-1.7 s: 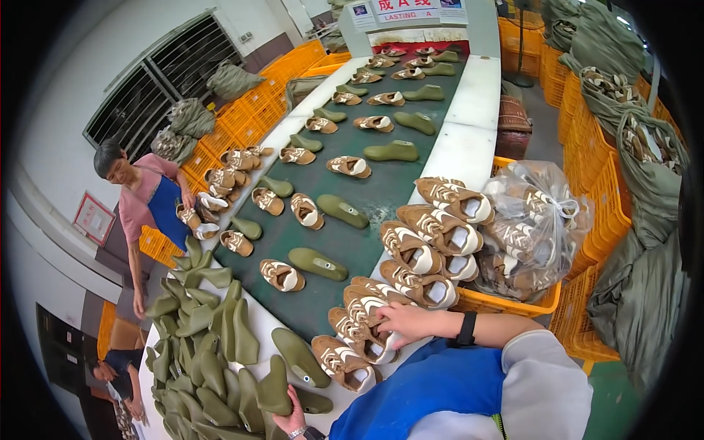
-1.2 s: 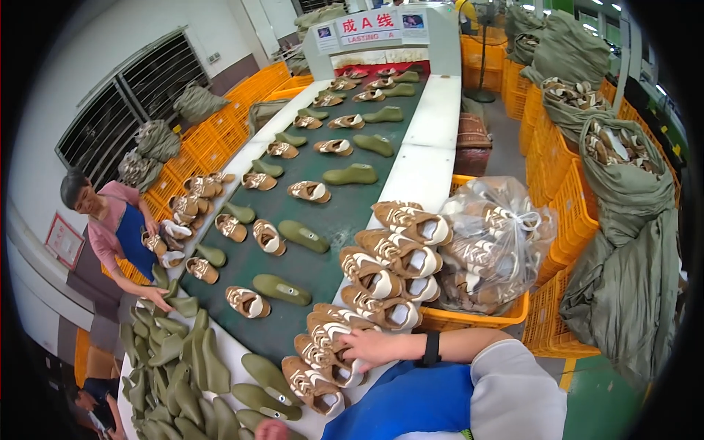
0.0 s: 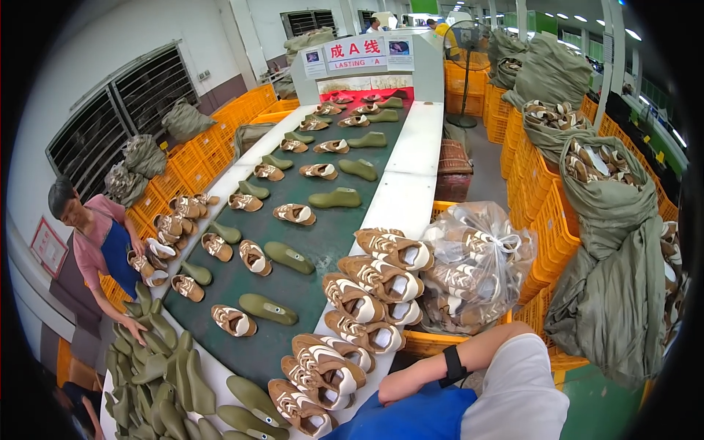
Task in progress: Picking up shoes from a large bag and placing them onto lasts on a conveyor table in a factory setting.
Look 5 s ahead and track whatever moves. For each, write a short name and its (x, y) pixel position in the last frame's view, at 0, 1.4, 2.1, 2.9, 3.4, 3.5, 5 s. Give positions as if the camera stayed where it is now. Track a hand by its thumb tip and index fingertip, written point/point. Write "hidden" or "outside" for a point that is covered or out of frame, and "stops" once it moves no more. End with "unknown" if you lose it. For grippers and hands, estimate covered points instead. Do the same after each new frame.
right hand: (390, 408)/(392, 401) (356, 395)/(351, 382) (355, 396)/(352, 382) (356, 396)/(353, 383) (355, 396)/(351, 383) (355, 396)/(351, 383) (356, 391)/(355, 377)

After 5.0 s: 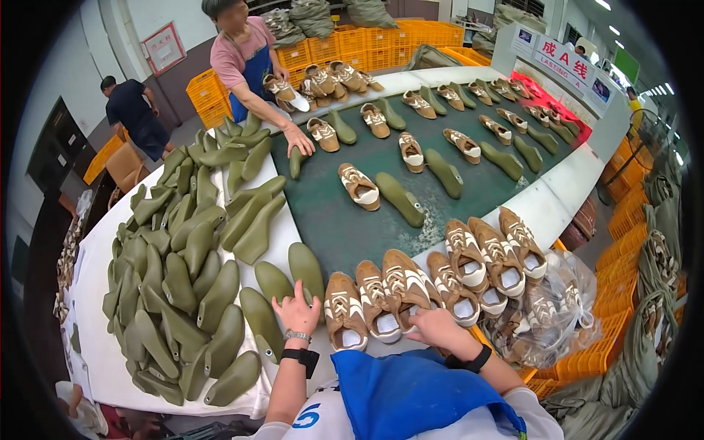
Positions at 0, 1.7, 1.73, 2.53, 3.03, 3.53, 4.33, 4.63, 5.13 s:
green shoe last: (306, 271) (325, 232) (324, 232) (328, 223) (328, 223) (328, 223) (328, 223) (328, 223) (333, 216)
brown and white shoe: (409, 288) (411, 287) (410, 287) (410, 285) (409, 285) (401, 263) (332, 229) (313, 225) (312, 201)
left hand: (313, 299)/(299, 282) (326, 243)/(311, 226) (325, 246)/(311, 228) (341, 349)/(332, 336) (346, 357)/(336, 348) (343, 331)/(335, 311) (306, 319)/(293, 303) (305, 323)/(297, 311) (303, 323)/(298, 314)
right hand: (408, 338)/(417, 326) (407, 340)/(415, 329) (408, 340)/(415, 329) (412, 334)/(417, 321) (411, 330)/(416, 317) (464, 260)/(437, 258) (351, 242)/(344, 230) (318, 238)/(313, 230) (335, 231)/(327, 214)

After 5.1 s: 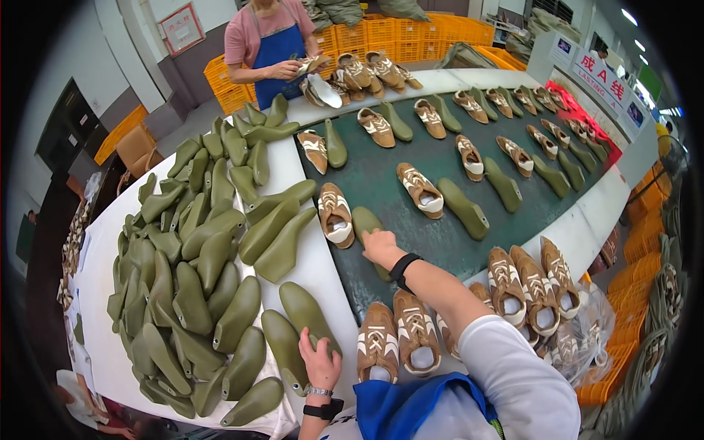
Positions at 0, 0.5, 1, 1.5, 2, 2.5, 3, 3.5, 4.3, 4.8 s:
green shoe last: (370, 233) (389, 250) (410, 248) stops
brown and white shoe: (449, 333) (449, 333) (449, 333) (449, 333) (449, 333) (449, 333) (449, 333) (462, 327) (486, 312) (438, 357)
left hand: (332, 353)/(328, 344) (330, 349)/(326, 340) (327, 350)/(318, 331) (369, 372)/(356, 360) (370, 375)/(361, 366) (317, 335)/(284, 325) (317, 332)/(297, 315) (310, 340)/(296, 323) (309, 342)/(295, 325) (318, 344)/(302, 329)
right hand: (370, 249)/(363, 228) (397, 265)/(390, 242) (531, 336)/(522, 317) (453, 367)/(451, 350) (462, 363)/(460, 351) (431, 362)/(427, 344) (433, 361)/(427, 346) (465, 368)/(468, 362) (524, 314)/(515, 322) (465, 351)/(461, 355)

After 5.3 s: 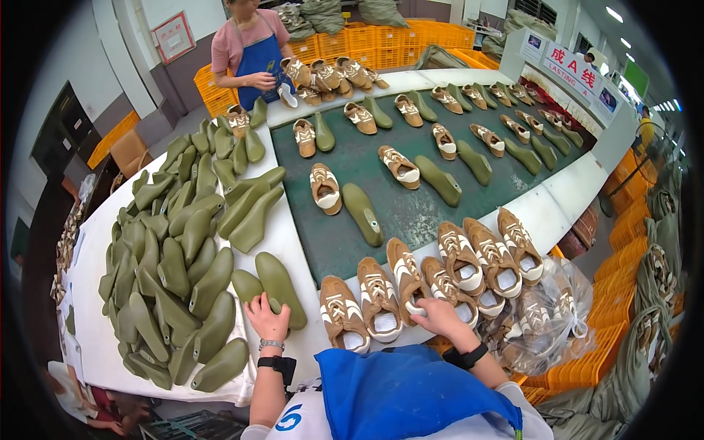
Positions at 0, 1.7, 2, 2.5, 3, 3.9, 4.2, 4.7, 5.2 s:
green shoe last: (249, 289) hidden hidden (256, 304) stops
brown and white shoe: (409, 279) (403, 291) (390, 298) (347, 248) (316, 246) (294, 201) stops
left hand: (282, 307)/(264, 295) (298, 259)/(298, 242) (303, 330)/(305, 307) (281, 342)/(273, 328) (274, 309)/(265, 299) (271, 315)/(269, 312) (269, 315)/(267, 312) unknown
right hand: (413, 317)/(418, 306) (401, 325)/(405, 308) (394, 330)/(393, 320) (370, 261)/(367, 249) (324, 246)/(326, 245) (298, 220)/(300, 213) stops

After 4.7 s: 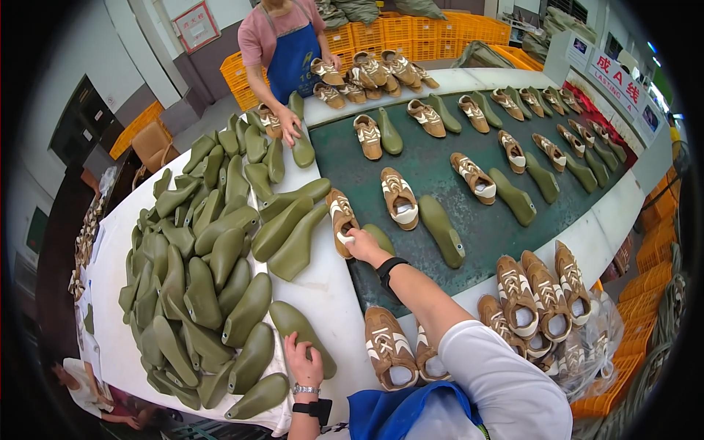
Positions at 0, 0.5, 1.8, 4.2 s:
right hand: (347, 244)/(348, 235) (349, 242)/(349, 234) (489, 389)/(482, 373) outside

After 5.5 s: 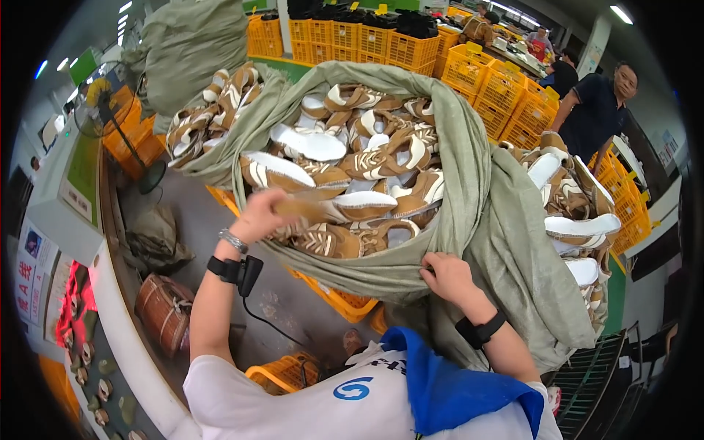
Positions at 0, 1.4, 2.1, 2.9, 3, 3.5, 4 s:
brown and white shoe: (330, 207) (293, 243) (267, 283) (351, 314) (348, 312) (284, 295) (309, 287)
brown and white shoe: hidden (382, 150) (237, 285) hidden hidden hidden hidden
brown and white shoe: (350, 239) (350, 239) (323, 239) (318, 285) (311, 291) (241, 293) (264, 276)
brown and white shoe: hidden hidden hidden hidden hidden (354, 230) (386, 185)
left hand: (292, 220)/(289, 201) (262, 217)/(280, 215) (205, 262)/(223, 257) (304, 257)/(313, 246) (293, 268)/(308, 257) (230, 286)/(239, 279) (249, 269)/(258, 257)
right hand: (425, 272)/(428, 266) (452, 113)/(435, 115) (338, 248)/(337, 228) (325, 244)/(310, 235) (310, 248)/(298, 238) (365, 248)/(355, 211) (391, 165)/(383, 155)

